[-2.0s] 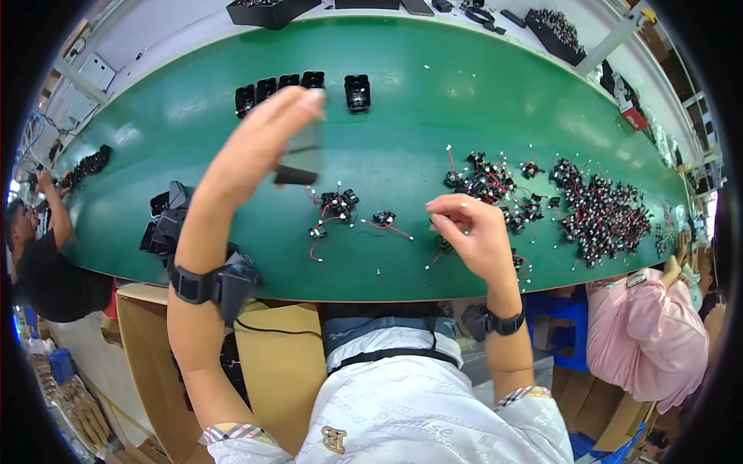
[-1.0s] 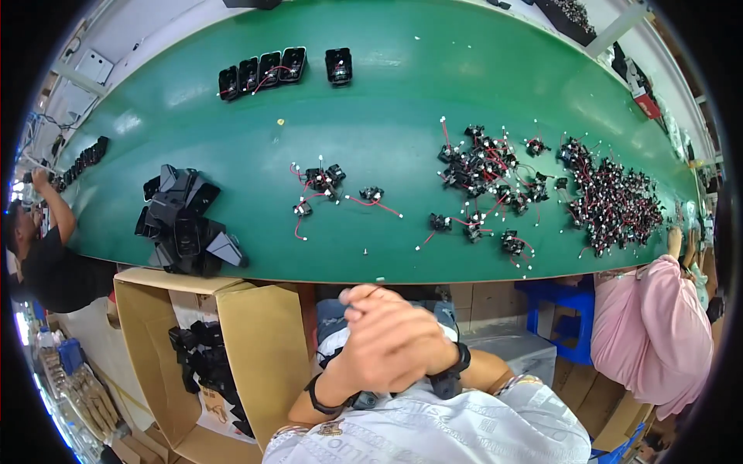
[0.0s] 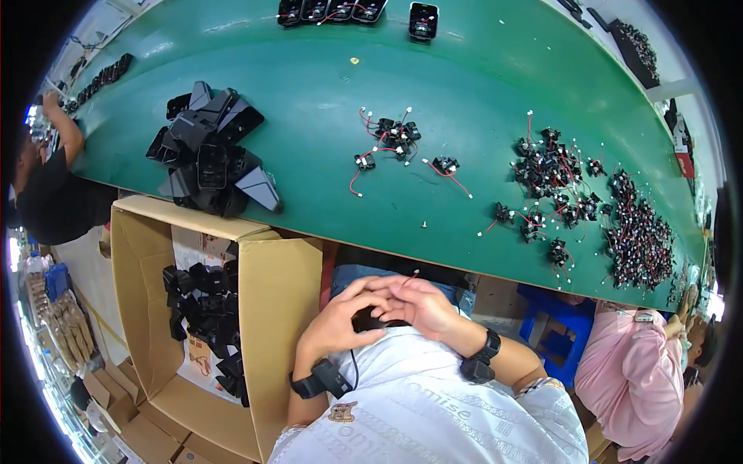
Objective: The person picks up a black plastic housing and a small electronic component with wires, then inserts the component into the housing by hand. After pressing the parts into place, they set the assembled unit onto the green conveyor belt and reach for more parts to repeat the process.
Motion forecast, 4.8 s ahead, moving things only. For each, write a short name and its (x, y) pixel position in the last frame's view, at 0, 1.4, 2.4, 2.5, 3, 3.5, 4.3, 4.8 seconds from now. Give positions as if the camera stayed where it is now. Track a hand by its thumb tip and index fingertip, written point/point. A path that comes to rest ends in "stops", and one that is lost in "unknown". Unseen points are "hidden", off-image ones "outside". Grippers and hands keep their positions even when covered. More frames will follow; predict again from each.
black plastic housing: (369, 319) (470, 226) (476, 221) (485, 222) (478, 216) (489, 212) (443, 46) (404, 15)
small wired electronic component: hidden (585, 234) (497, 250) (505, 248) (511, 227) (489, 240) (437, 58) (402, 22)
left hand: (382, 334)/(389, 306) (406, 213)/(453, 190) (426, 233)/(444, 180) (433, 232)/(448, 179) (426, 222)/(445, 177) (431, 233)/(459, 188) (351, 165)/(353, 125) (295, 179)/(277, 161)
right hand: (394, 284)/(373, 286) (521, 243)/(552, 218) (458, 262)/(475, 252) (462, 259)/(484, 249) (480, 250)/(489, 241) (461, 255)/(472, 254) (437, 106)/(463, 57) (404, 43)/(420, 17)

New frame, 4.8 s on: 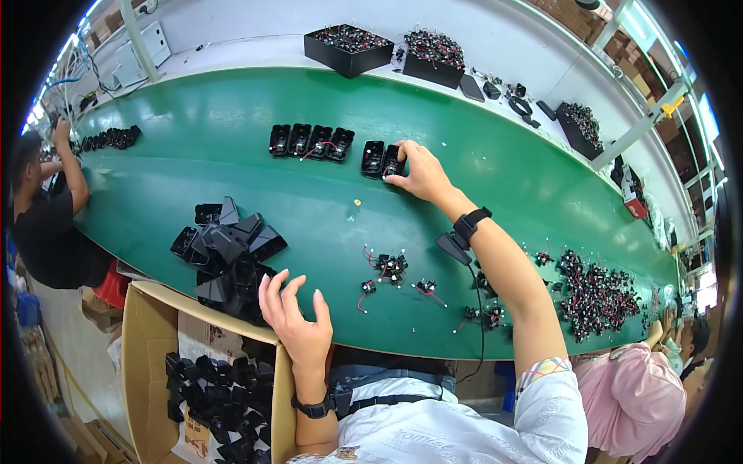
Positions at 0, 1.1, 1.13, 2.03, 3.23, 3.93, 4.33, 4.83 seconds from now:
black plastic housing: (394, 161) hidden hidden (412, 167) stops
black plastic housing: hidden hidden hidden (356, 303) (436, 307) (432, 292) (451, 314) (461, 332)
small wired electronic component: (391, 167) hidden hidden (410, 170) stops
small wired electronic component: (426, 287) (426, 287) (426, 287) (426, 288) (450, 295) (467, 294) (470, 309) (470, 324)
left hand: (315, 297)/(302, 282) (322, 307)/(316, 273) (322, 309)/(318, 273) (360, 313)/(357, 280) (441, 327)/(436, 281) (445, 314)/(423, 269) (453, 349)/(438, 288) (458, 376)/(450, 304)
right hand: (390, 181)/(403, 158) (356, 165)/(367, 131) (358, 165)/(370, 130) (427, 297)/(427, 281) (445, 307)/(450, 285) (461, 303)/(466, 296) (467, 322)/(473, 316) (466, 334)/(476, 328)

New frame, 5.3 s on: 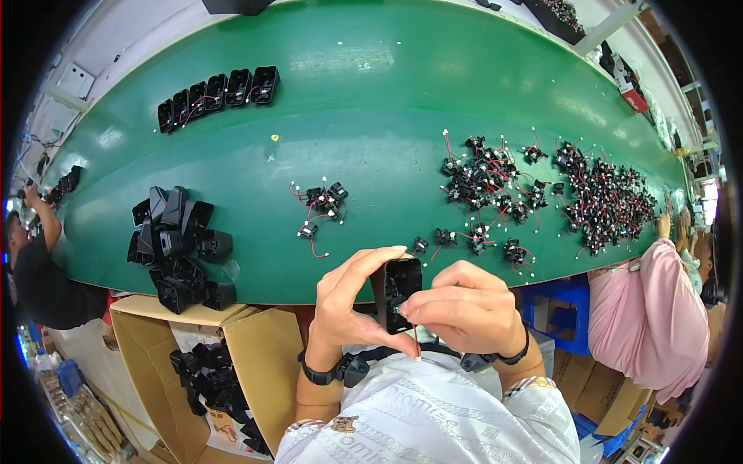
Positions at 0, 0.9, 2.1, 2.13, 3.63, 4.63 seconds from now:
black plastic housing: (398, 292) (357, 261) (240, 96) stops
black plastic housing: hidden hidden (245, 231) (247, 231) (361, 292) (334, 117)
small wired electronic component: (401, 310) (359, 277) (253, 97) stops
small wired electronic component: hidden hidden (357, 196) (367, 196) (382, 309) hidden
left hand: (425, 351)/(397, 250) (395, 315)/(328, 199) (270, 228)/(256, 214) (271, 229)/(256, 213) (346, 316)/(369, 241) (277, 231)/(253, 207)
right hand: (415, 313)/(417, 313) (394, 281)/(375, 250) (367, 206)/(350, 181) (375, 205)/(357, 180) (386, 310)/(389, 302) (347, 153)/(349, 133)

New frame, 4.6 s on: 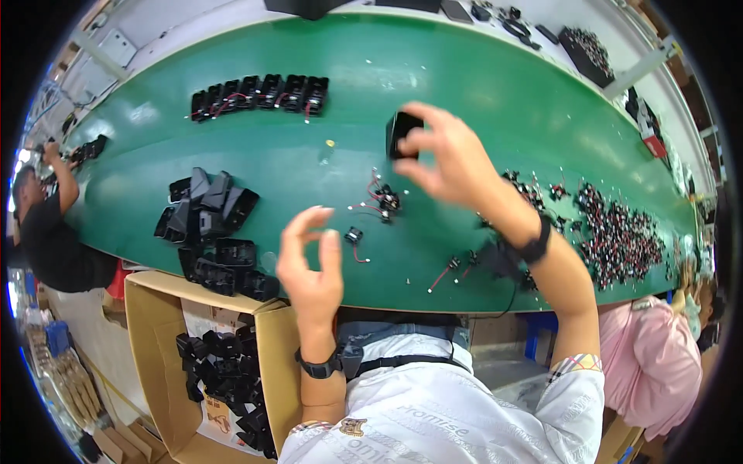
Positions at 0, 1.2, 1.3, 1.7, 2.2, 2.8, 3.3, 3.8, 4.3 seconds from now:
black plastic housing: (404, 137) (320, 106) stops
black plastic housing: hidden (331, 249) (348, 262) (393, 282) (393, 283) (397, 288) (398, 303) (400, 299) (405, 299)
small wired electronic component: (353, 235) (388, 240) (403, 255) (395, 296) (395, 295) (396, 300) (396, 316) stops
left hand: (328, 233)/(306, 206) (323, 224)/(330, 214) (339, 234)/(355, 227) (372, 253)/(400, 253) (371, 272)/(395, 252) (378, 269)/(405, 257) (368, 288)/(400, 266) (397, 277)/(405, 273) (390, 272)/(409, 270)
right hand: (401, 171)/(404, 153) (392, 253)/(379, 242) (406, 267)/(397, 256) (405, 303)/(410, 293) (400, 300)/(407, 300) (415, 305)/(407, 299) (405, 318)/(409, 312) (413, 316)/(410, 312) (415, 317)/(415, 311)

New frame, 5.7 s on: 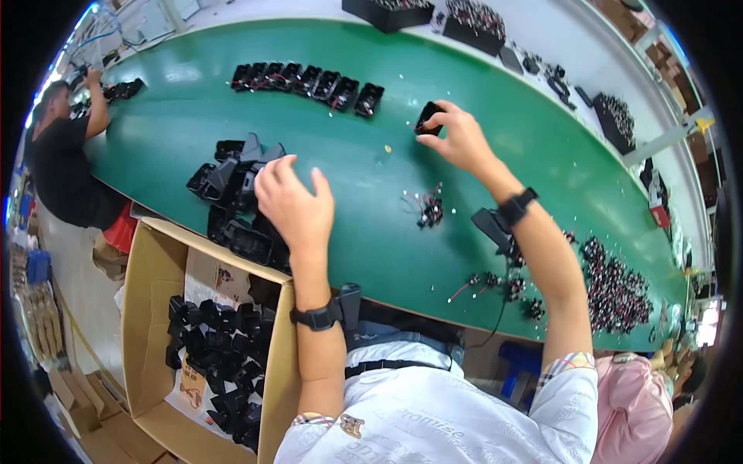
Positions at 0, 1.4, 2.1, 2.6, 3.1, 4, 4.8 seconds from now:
black plastic housing: (430, 119) (391, 104) stops
black plastic housing: hidden (392, 227) (431, 245) (461, 271) (467, 286) (457, 283) (421, 264)
small wired electronic component: hidden (426, 202) (485, 230) (475, 268) (471, 297) (454, 294) (419, 276)
bunch of small wired components: (431, 209) (423, 217) (471, 226) stops
left hand: (320, 173)/(297, 159) (392, 248)/(387, 200) (427, 270)/(420, 216) (447, 304)/(449, 244) (452, 317)/(458, 258) (438, 329)/(424, 254) (412, 328)/(396, 245)
right hand: (424, 141)/(430, 128) (430, 204)/(431, 190) (490, 236)/(491, 214) (470, 279)/(476, 264) (461, 309)/(468, 303) (448, 323)/(449, 301) (430, 301)/(423, 278)

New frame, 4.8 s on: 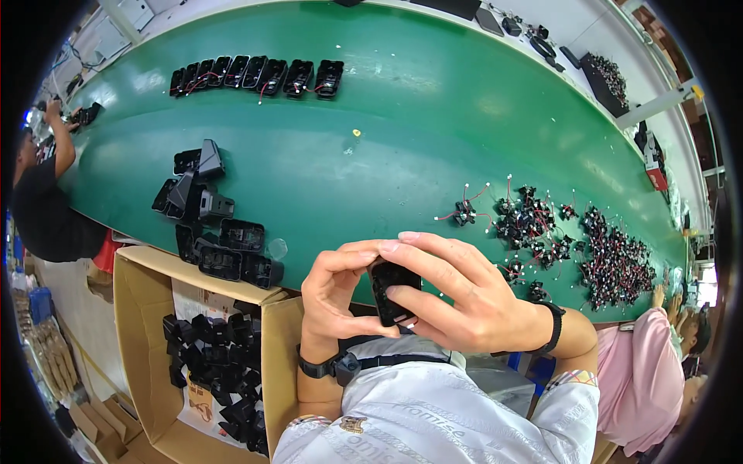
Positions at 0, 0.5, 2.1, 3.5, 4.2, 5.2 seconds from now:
black plastic housing: (395, 291) (405, 296) (404, 277) (329, 80) stops
black plastic housing: (219, 262) (219, 262) (219, 262) (219, 262) (312, 180) (290, 178)
small wired electronic component: (395, 302) (401, 305) hidden (327, 86) stops
bunch of small wired components: (463, 212) (463, 212) (463, 212) (463, 212) (458, 222) (472, 245)
left hand: (399, 344)/(369, 257) (394, 347)/(376, 264) (401, 342)/(381, 246) (324, 239)/(291, 220) (372, 234)/(356, 194) (455, 254)/(453, 233)
right hand: (416, 312)/(404, 292) (413, 321)/(406, 302) (408, 303)/(408, 291) (370, 102)/(366, 76) (471, 218)/(476, 211) (486, 241)/(494, 244)

